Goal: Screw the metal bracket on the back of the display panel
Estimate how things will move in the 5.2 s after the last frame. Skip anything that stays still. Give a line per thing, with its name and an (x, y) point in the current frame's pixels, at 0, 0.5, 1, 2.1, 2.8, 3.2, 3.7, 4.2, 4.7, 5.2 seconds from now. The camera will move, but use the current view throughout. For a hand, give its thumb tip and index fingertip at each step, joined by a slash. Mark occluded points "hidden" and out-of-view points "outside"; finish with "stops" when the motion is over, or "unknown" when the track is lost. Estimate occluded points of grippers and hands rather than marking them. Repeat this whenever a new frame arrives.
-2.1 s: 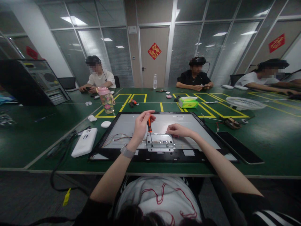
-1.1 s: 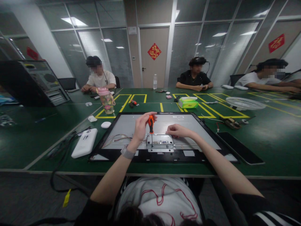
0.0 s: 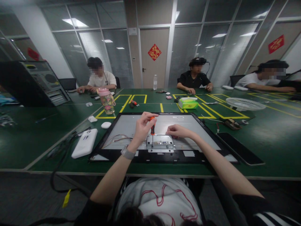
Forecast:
left hand: (155, 118)/(158, 117) (156, 119)/(157, 118) (154, 117)/(156, 117) (160, 123)/(160, 118) (150, 116)/(158, 116) (146, 115)/(157, 117) (150, 116)/(157, 116) (154, 117)/(157, 117) (152, 115)/(155, 117) (154, 117)/(157, 116)

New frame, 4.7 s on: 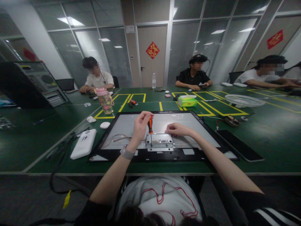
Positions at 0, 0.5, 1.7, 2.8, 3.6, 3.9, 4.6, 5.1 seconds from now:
orange and black screwdriver: (150, 127) (150, 128) (150, 127) (160, 129) (166, 129) (166, 127) (163, 128) (163, 128)
left hand: (150, 114)/(153, 116) (153, 116)/(155, 115) (153, 116)/(157, 119) (164, 125)/(160, 124) (170, 127)/(171, 118) (168, 123)/(172, 114) (160, 117)/(167, 115) (160, 118)/(166, 114)

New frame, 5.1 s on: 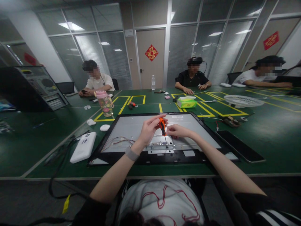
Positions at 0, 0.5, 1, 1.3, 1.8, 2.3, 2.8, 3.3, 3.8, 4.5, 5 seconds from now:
left hand: (160, 120)/(166, 116) (160, 120)/(165, 115) (162, 121)/(166, 114) (166, 125)/(167, 118) (165, 123)/(167, 117) (161, 120)/(165, 115) (161, 120)/(166, 116) (158, 120)/(165, 116) (165, 123)/(167, 118) (163, 123)/(167, 116) (166, 125)/(168, 118)

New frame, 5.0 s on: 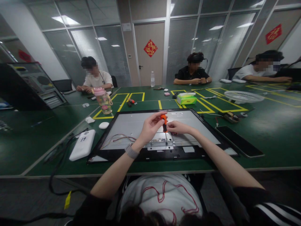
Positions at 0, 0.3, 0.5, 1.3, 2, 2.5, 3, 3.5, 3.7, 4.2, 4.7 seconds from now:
left hand: (165, 121)/(167, 114) (161, 118)/(166, 113) (164, 120)/(166, 117) (162, 118)/(166, 113) (164, 120)/(169, 118) (164, 119)/(167, 114) (160, 117)/(166, 114) (164, 119)/(166, 115) (158, 116)/(165, 113) (157, 117)/(166, 113) (165, 120)/(166, 118)

